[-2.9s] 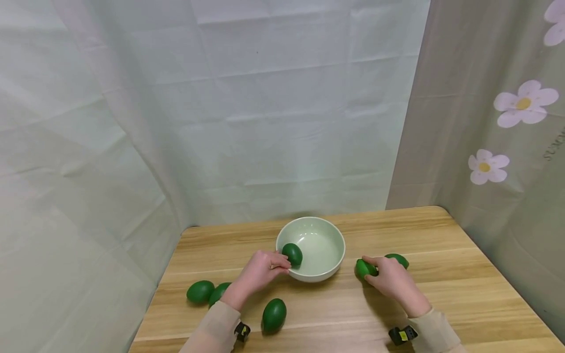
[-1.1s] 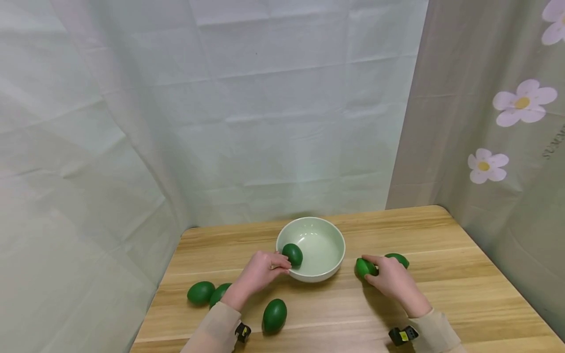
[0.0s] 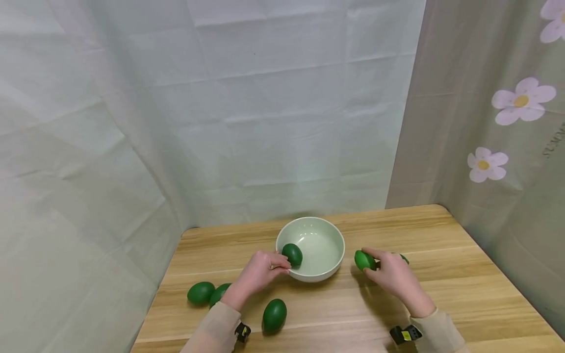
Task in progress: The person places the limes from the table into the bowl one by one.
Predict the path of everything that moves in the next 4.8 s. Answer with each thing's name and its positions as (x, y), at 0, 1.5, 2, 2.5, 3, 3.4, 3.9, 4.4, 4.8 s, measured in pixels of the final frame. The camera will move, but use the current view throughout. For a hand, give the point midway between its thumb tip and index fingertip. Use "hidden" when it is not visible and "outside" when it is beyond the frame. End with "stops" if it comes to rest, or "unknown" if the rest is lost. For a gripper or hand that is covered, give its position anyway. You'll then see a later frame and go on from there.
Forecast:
bright green lime: (365, 261) (354, 248) (345, 249) (339, 248) (336, 249) (333, 250) (327, 249) (318, 248) (312, 248)
right hand: (355, 259) (344, 248) (336, 248) (329, 249) (326, 250) (323, 250) (316, 249) (306, 248) (301, 246)

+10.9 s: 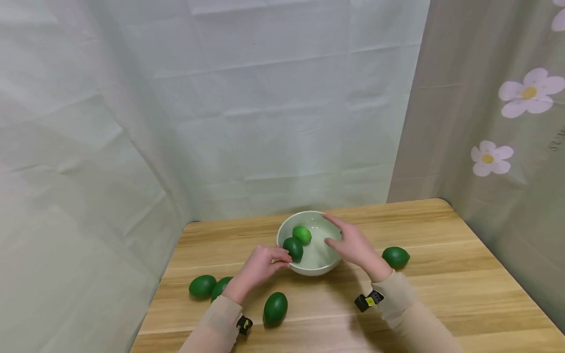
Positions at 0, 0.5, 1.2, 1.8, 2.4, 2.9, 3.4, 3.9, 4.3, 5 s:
right hand: (315, 227) (328, 229) (341, 235) (356, 237) (368, 242) (377, 249) (381, 250) (380, 253) stops

